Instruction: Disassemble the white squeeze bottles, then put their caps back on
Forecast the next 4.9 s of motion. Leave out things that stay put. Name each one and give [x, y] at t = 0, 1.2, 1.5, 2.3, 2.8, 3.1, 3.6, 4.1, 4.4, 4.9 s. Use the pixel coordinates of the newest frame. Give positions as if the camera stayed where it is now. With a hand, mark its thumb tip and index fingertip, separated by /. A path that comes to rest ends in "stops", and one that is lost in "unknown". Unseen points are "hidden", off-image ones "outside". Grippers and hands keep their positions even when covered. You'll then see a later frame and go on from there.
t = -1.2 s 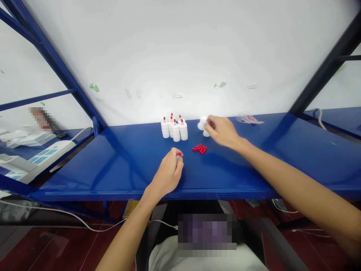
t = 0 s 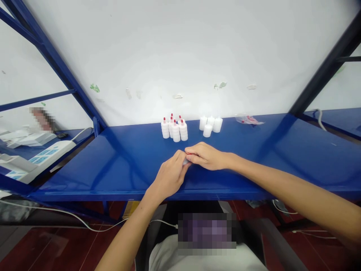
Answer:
white squeeze bottle: [185, 161] [183, 161] [184, 161] [184, 161] [184, 157] [194, 128] [209, 127] stops
white squeeze bottle: [176, 133] [176, 133] [176, 133] [176, 133] [176, 133] [176, 133] [176, 133] [175, 144] [177, 149] [181, 164]
small red cap: [175, 121] [175, 121] [175, 121] [175, 121] [175, 121] [174, 124] [173, 128] [172, 131] [176, 138] [186, 156]
left hand: [188, 162]/[189, 162] [190, 163]/[187, 163] [190, 164]/[188, 163] [191, 164]/[188, 163] [192, 160]/[188, 161] [187, 140]/[184, 133] [178, 127]/[175, 124] [176, 138]/[172, 137] [180, 146]/[179, 143] [186, 163]/[184, 164]
right hand: [186, 156]/[197, 159] [206, 143]/[200, 142] [205, 147]/[199, 147] [210, 146]/[205, 147] [188, 150]/[192, 154] [199, 127]/[200, 130] [211, 120]/[210, 121] [210, 131]/[209, 135] [207, 131]/[210, 137] [185, 157]/[188, 156]

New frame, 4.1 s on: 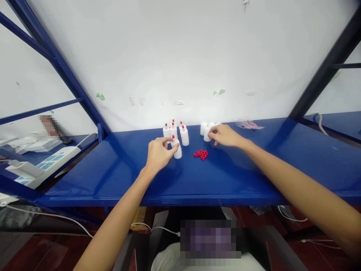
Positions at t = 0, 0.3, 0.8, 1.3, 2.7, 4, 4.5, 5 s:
white squeeze bottle: [177, 149] [179, 155] [182, 169] [179, 167] [183, 166] stops
small red cap: [173, 137] [178, 143] [187, 161] hidden hidden hidden hidden hidden
white nozzle cap: hidden hidden hidden hidden [185, 161] [213, 141] stops
left hand: [178, 143]/[174, 143] [182, 152]/[180, 148] [187, 168]/[186, 170] [184, 168]/[184, 161] [191, 169]/[189, 157] [188, 167]/[187, 170] [187, 166]/[189, 159] [189, 166]/[189, 163]
right hand: [211, 136]/[210, 140] [208, 136]/[211, 142] [186, 162]/[189, 162] [200, 141]/[206, 146] [191, 159]/[191, 161] [185, 164]/[189, 166] [205, 144]/[212, 150] [203, 146]/[210, 153]

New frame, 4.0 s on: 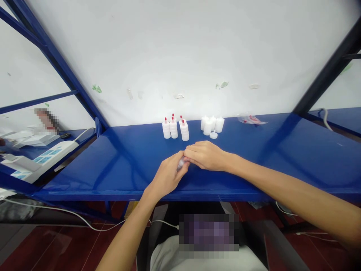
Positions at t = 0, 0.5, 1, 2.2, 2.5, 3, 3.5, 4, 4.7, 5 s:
left hand: [188, 162]/[186, 166] [187, 161]/[189, 154] [188, 162]/[189, 158] [188, 162]/[189, 159] [188, 162]/[189, 159] [188, 162]/[189, 159] [189, 163]/[190, 159] [189, 163]/[190, 158] [184, 158]/[182, 165] [189, 162]/[185, 167]
right hand: [184, 160]/[189, 161] [205, 139]/[213, 146] [203, 142]/[211, 148] [206, 142]/[207, 143] [207, 145]/[207, 147] [209, 144]/[200, 144] [210, 143]/[203, 143] [203, 141]/[205, 143] [215, 124]/[215, 129] [215, 129]/[218, 133]

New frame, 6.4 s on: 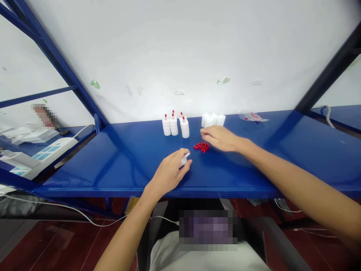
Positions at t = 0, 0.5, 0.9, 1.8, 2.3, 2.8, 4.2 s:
left hand: [190, 162]/[191, 156] [191, 162]/[191, 159] [189, 162]/[189, 158] [194, 162]/[191, 161] [192, 162]/[188, 159] [193, 165]/[187, 166] [191, 162]/[190, 161]
right hand: [203, 138]/[209, 142] [209, 141]/[212, 144] [204, 137]/[207, 142] [219, 122]/[220, 126] [193, 142]/[200, 149] [189, 162]/[193, 163] [209, 140]/[205, 142]

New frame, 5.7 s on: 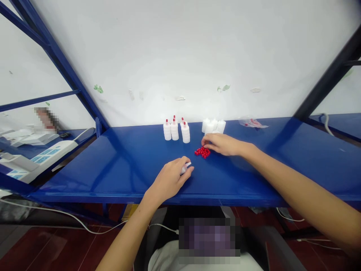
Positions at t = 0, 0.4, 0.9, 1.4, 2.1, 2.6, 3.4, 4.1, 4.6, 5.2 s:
white squeeze bottle: [184, 168] [185, 168] [184, 167] [182, 165] [184, 167] [185, 168] [186, 168] [186, 168] [191, 153] [216, 133]
left hand: [192, 168]/[191, 167] [192, 168]/[191, 167] [193, 168]/[191, 165] [187, 164]/[187, 163] [191, 167]/[187, 171] [191, 169]/[187, 173] [194, 171]/[193, 167] [195, 171]/[194, 167] [201, 157]/[198, 139] [188, 127]/[181, 127]
right hand: [206, 146]/[203, 147] [209, 146]/[204, 147] [203, 146]/[202, 147] [210, 129]/[209, 132] [207, 133]/[215, 138] [188, 164]/[196, 166] [207, 145]/[212, 150] [205, 140]/[209, 147] [194, 148]/[199, 153] [220, 124]/[221, 128]

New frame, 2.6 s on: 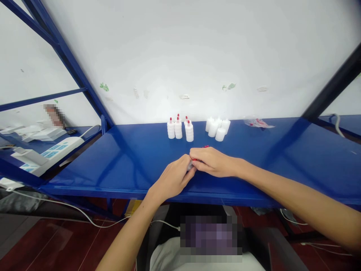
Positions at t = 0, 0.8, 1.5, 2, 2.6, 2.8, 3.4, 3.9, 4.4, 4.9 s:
white squeeze bottle: [190, 165] [191, 165] [190, 165] [195, 151] [221, 132] [222, 131] [222, 130] stops
white squeeze bottle: [190, 133] [190, 133] [190, 133] [190, 133] [190, 133] [191, 132] [186, 136] [189, 168] [183, 160] [182, 161]
small red cap: [188, 122] [188, 122] [188, 122] [188, 122] [188, 122] [188, 124] [184, 129] [195, 159] hidden hidden
left hand: [195, 167]/[191, 171] [198, 169]/[196, 166] [198, 170]/[197, 165] [205, 155]/[202, 137] [192, 126]/[185, 125] [191, 128]/[186, 125] [191, 137]/[189, 135] [191, 167]/[189, 168] [188, 160]/[187, 156] [191, 161]/[189, 161]
right hand: [192, 163]/[200, 165] [211, 144]/[215, 149] [209, 139]/[213, 146] [198, 146]/[203, 152] [225, 123]/[225, 127] [225, 123]/[226, 125] [203, 135]/[211, 143] [191, 165]/[198, 163] [208, 135]/[215, 142] [214, 145]/[211, 147]

